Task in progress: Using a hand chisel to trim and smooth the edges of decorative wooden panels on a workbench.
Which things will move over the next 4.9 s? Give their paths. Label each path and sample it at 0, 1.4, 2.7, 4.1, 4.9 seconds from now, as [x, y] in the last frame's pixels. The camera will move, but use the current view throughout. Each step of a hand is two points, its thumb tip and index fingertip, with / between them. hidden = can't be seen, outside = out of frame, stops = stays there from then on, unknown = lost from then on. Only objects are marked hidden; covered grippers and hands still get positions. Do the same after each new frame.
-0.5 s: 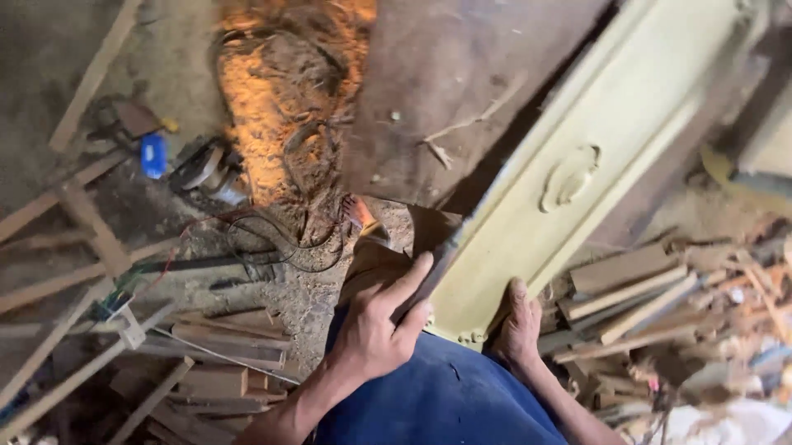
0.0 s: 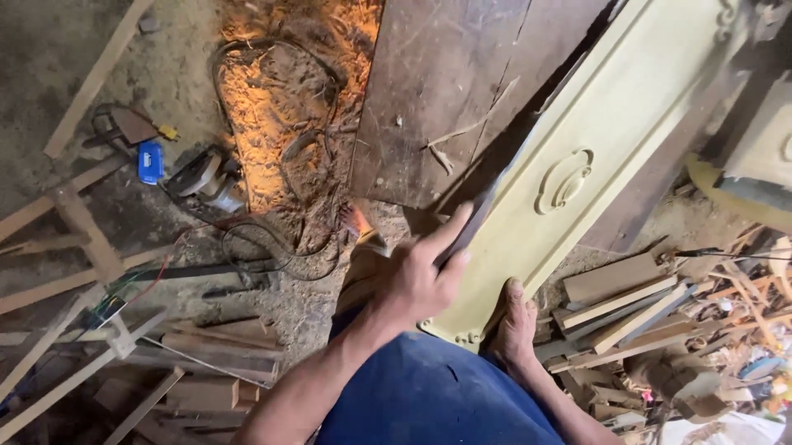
cream carved wooden panel: [566, 183] [566, 191] [562, 191] [599, 188] [595, 193]
knife-like hand chisel with dark handle: [479, 213] [552, 206] [557, 123] [610, 118] [586, 102]
left hand: [462, 251]/[466, 203] [516, 257]/[517, 206] [537, 168]/[525, 123] [587, 164]/[574, 110] [550, 144]/[558, 108]
right hand: [515, 279]/[505, 308] [523, 286]/[506, 278] [523, 288]/[525, 314] [564, 307]/[542, 304] [569, 313]/[552, 310]

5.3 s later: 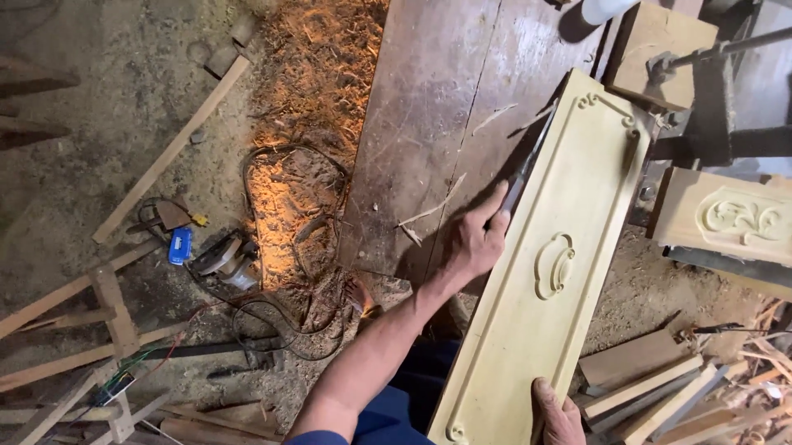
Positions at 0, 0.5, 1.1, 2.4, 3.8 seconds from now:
cream carved wooden panel: [553, 266] [552, 270] [552, 268] [527, 311] [496, 266]
knife-like hand chisel with dark handle: [517, 183] [518, 187] [530, 147] [434, 257] [213, 243]
left hand: [496, 209]/[500, 181] [498, 221]/[497, 189] [513, 178]/[516, 152] [422, 284]/[435, 249] [237, 275]/[240, 260]
right hand: [542, 379]/[532, 377] [545, 385]/[532, 383] [545, 381]/[531, 380] [509, 438]/[495, 418] [491, 405]/[473, 382]

